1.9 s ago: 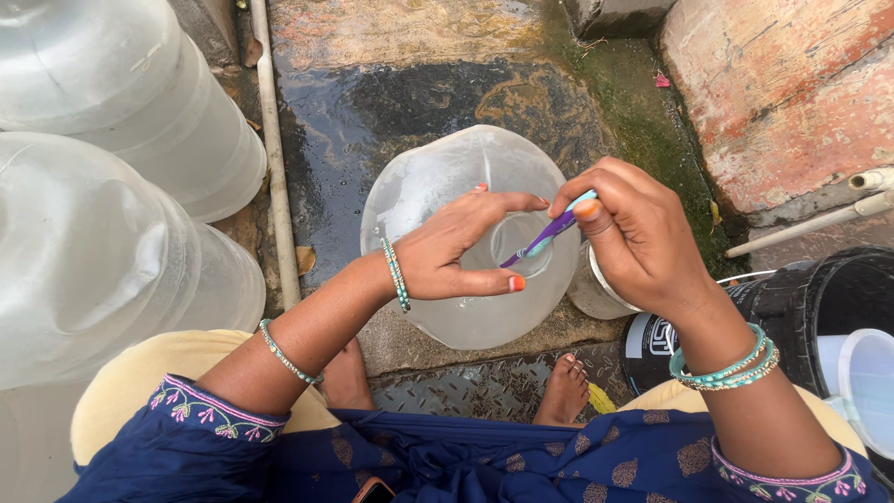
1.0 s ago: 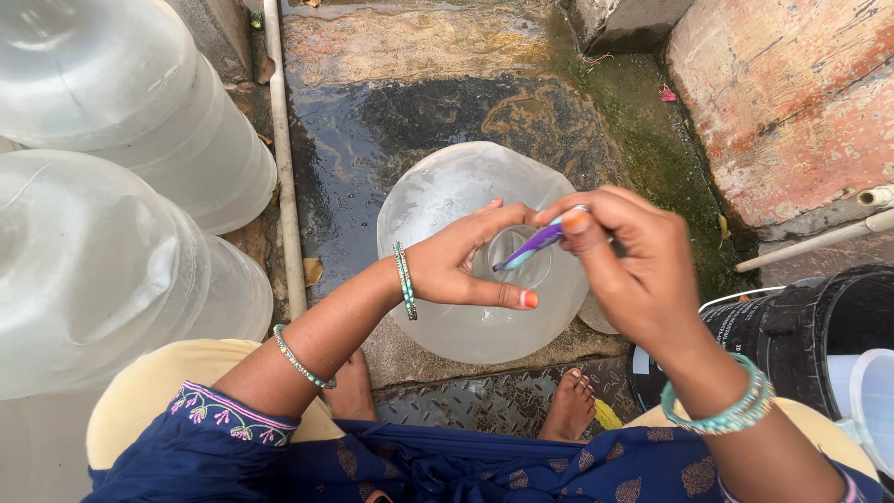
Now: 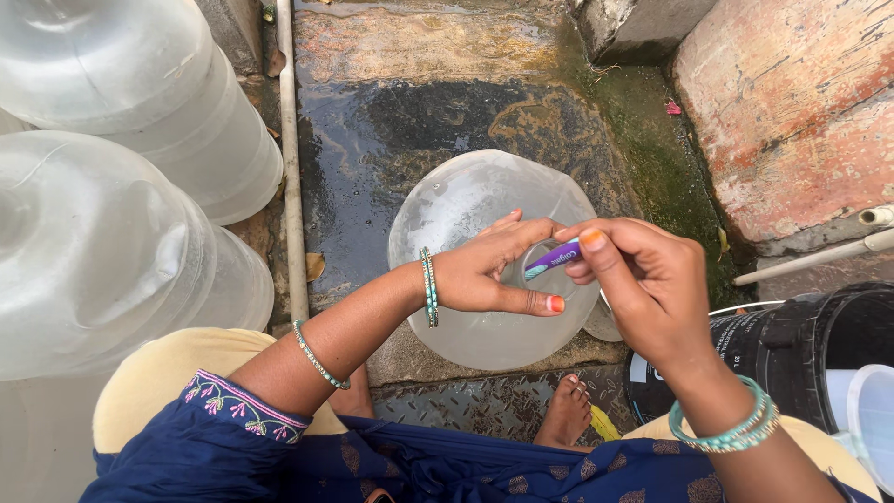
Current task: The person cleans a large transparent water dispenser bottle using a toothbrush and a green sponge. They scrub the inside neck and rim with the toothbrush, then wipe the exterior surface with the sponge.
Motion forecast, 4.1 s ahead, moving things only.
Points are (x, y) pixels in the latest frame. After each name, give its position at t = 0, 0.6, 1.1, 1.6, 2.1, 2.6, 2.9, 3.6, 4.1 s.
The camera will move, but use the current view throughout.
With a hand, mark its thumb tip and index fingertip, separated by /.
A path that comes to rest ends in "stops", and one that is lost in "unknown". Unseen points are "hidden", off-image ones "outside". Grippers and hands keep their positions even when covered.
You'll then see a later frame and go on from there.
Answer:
purple and teal toothbrush: (550, 260) (555, 247) (589, 245) (642, 288) (667, 304) (612, 293) (557, 287) (557, 282) (544, 299)
left hand: (555, 313)/(575, 248) (555, 307)/(570, 248) (553, 298)/(570, 238) (549, 317)/(570, 250) (548, 318)/(572, 254) (545, 331)/(570, 264) (547, 342)/(564, 276) (548, 336)/(572, 268) (546, 362)/(569, 312)
right hand: (603, 233)/(581, 231) (618, 217)/(591, 218) (669, 221)/(639, 224) (730, 263)/(687, 264) (757, 291)/(708, 290) (659, 268)/(634, 270) (586, 273)/(575, 276) (574, 261)/(566, 268) (547, 303)/(552, 293)

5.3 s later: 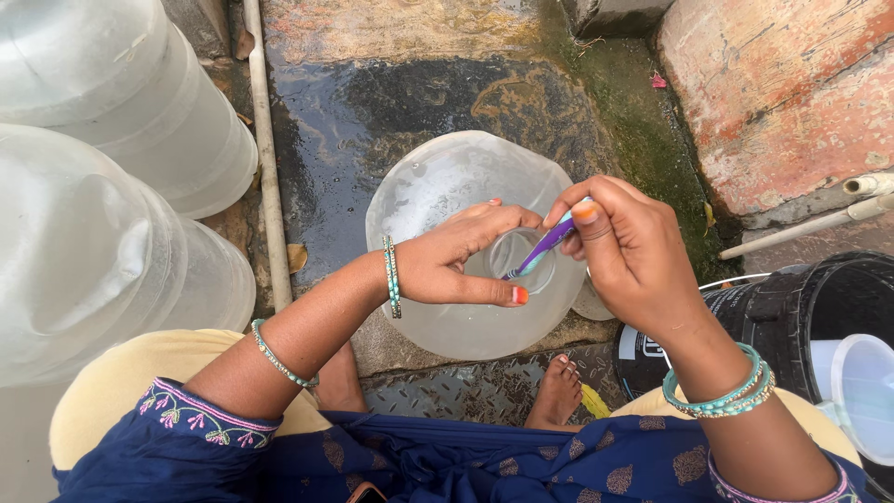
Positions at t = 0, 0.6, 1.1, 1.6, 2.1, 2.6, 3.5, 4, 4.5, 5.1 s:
purple and teal toothbrush: (543, 245) (594, 287) (608, 288) (592, 292) (514, 237) (498, 231) (501, 264) (574, 323) (593, 285) (570, 279)
large transparent water bottle: (475, 245) (470, 239) (471, 243) (470, 243) (459, 235) (440, 239) (449, 250) (457, 248) (454, 240) (446, 231)
left hand: (520, 301)/(545, 233) (504, 285)/(526, 227) (499, 291)/(521, 230) (494, 289)/(518, 236) (495, 272)/(500, 192) (474, 295)/(503, 218) (499, 317)/(528, 259) (500, 325)/(526, 262) (499, 290)/(520, 239) (486, 272)/(505, 220)
right hand: (577, 204)/(558, 224) (656, 274)/(616, 263) (688, 279)/(642, 277) (652, 300)/(624, 298) (538, 216)/(522, 215) (537, 210)/(508, 214) (508, 247)/(508, 252) (627, 325)/(608, 314) (655, 275)/(627, 269) (626, 271)/(605, 261)

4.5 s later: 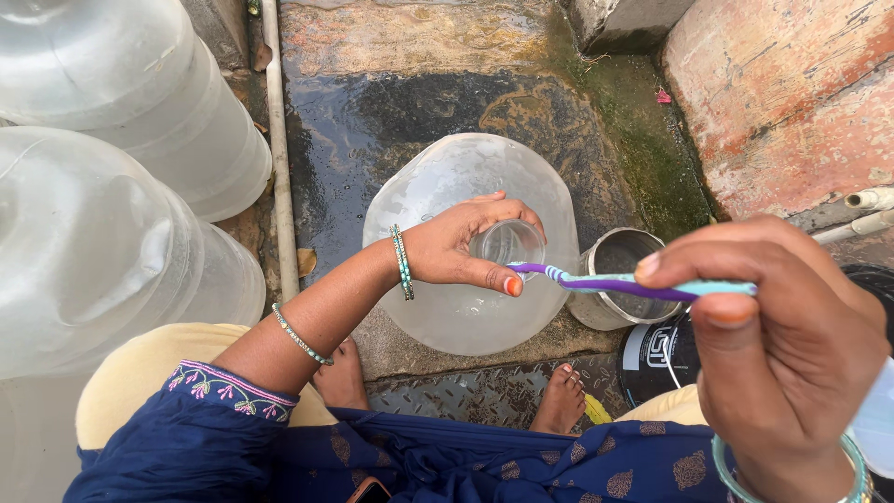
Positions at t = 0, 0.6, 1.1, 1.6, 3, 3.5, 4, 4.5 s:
purple and teal toothbrush: (615, 284) (593, 277) (576, 282) (545, 284) (505, 283) (522, 290) (527, 267) (531, 252)
left hand: (515, 293)/(535, 244) (503, 275)/(521, 225) (510, 314)/(530, 265) (496, 306)/(515, 265) (481, 336)/(508, 292) (487, 330)/(518, 285) (510, 347)/(536, 300) (539, 319)/(555, 259)
right hand: (678, 273)/(647, 269) (650, 268)/(626, 261) (621, 262)/(602, 267) (567, 293)/(565, 293) (540, 322)/(541, 309) (548, 356)/(555, 345) (492, 333)/(497, 310) (559, 207)/(540, 232)

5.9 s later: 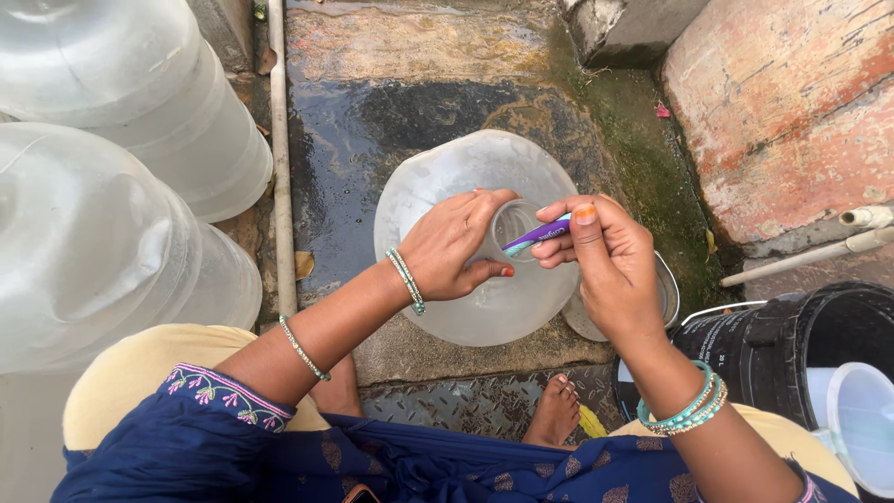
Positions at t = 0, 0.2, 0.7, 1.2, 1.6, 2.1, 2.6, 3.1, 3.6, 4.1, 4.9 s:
purple and teal toothbrush: (536, 235) (537, 224) (544, 241) (611, 229) (607, 230) (583, 226) (573, 223) (569, 225) (554, 235) (556, 240) (643, 249)
left hand: (508, 277)/(513, 199) (492, 278)/(519, 200) (485, 322)/(533, 209) (503, 283)/(521, 188) (507, 277)/(520, 194) (474, 246)/(532, 196) (508, 264)/(538, 191) (526, 263)/(538, 194) (502, 236)/(530, 195) (505, 275)/(527, 190) (494, 299)/(520, 206)
right hand: (582, 210)/(545, 216) (605, 210)/(564, 211) (584, 207)/(557, 225) (720, 207)/(668, 219) (703, 187)/(657, 203) (674, 181)/(634, 197) (645, 183)/(613, 194) (641, 186)/(613, 192) (602, 196)/(577, 207) (598, 197)/(576, 212) (731, 208)/(678, 231)

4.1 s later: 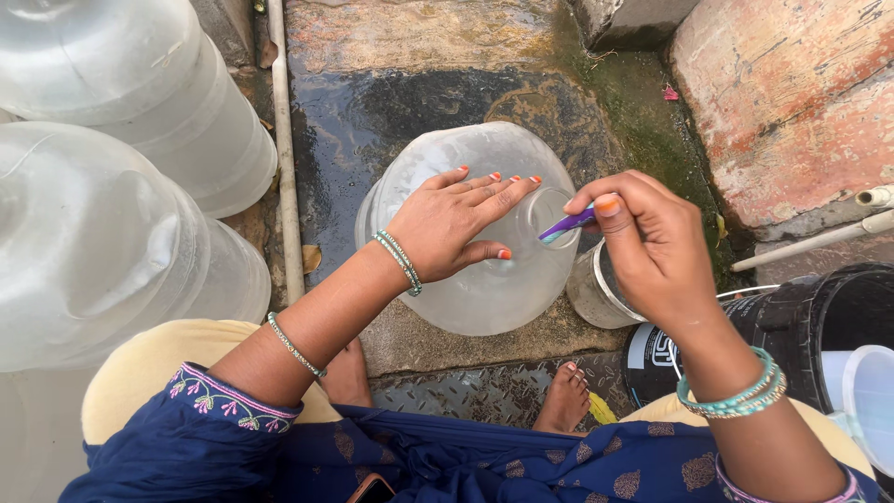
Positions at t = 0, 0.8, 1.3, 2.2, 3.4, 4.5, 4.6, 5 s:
purple and teal toothbrush: (563, 226) (650, 234) (548, 227) (558, 229) (557, 256) (541, 239) (542, 234) (539, 229)
large transparent water bottle: (469, 229) (473, 236) (470, 231) (477, 240) (485, 249) (479, 241) (479, 238) (469, 236)
left hand: (513, 263)/(534, 177) (502, 287)/(527, 194) (504, 265)/(511, 185) (515, 287)/(524, 210) (524, 306)/(545, 232) (519, 300)/(529, 218) (515, 283)/(529, 211) (508, 285)/(530, 211)
right hand: (605, 182)/(583, 198) (739, 191)/(686, 215) (579, 196)/(559, 207) (596, 212)/(579, 206) (572, 227)/(559, 240) (576, 208)/(549, 220) (572, 206)/(545, 213) (585, 201)/(558, 204)

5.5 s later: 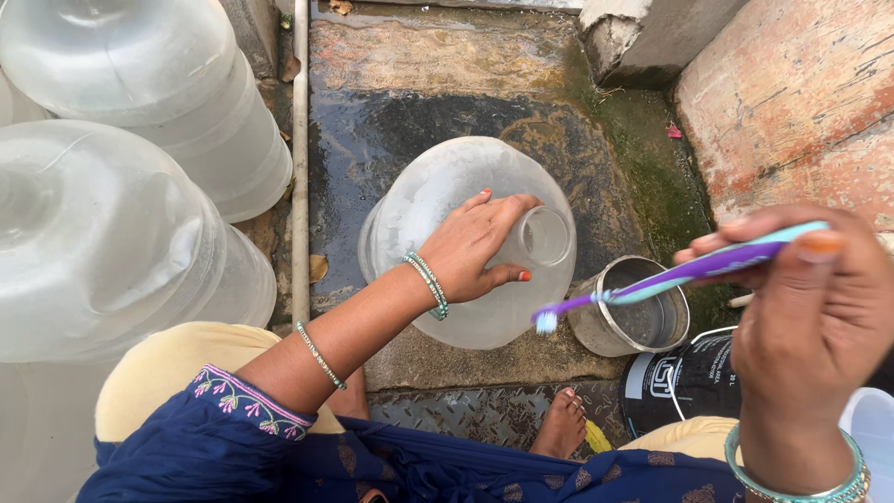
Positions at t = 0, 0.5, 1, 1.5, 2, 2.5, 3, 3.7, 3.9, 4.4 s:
purple and teal toothbrush: (668, 278) (565, 248) (571, 251) (569, 255) (558, 250) (563, 255) (583, 262) (564, 250) (646, 252) (653, 262)
left hand: (529, 281)/(536, 204) (527, 293)/(535, 222) (529, 295)/(534, 225) (543, 306)/(537, 229) (523, 257)/(529, 213) (537, 283)/(525, 221) (539, 299)/(533, 236) (491, 308)/(547, 203) (495, 307)/(544, 210) (501, 311)/(544, 225)
right hand: (817, 251)/(753, 249) (620, 222)/(591, 225) (619, 229)/(591, 232) (609, 233)/(581, 239) (584, 238)/(560, 232) (599, 247)/(578, 240) (624, 258)/(603, 252) (611, 237)/(586, 229) (720, 227)/(685, 215) (730, 238)/(693, 229)

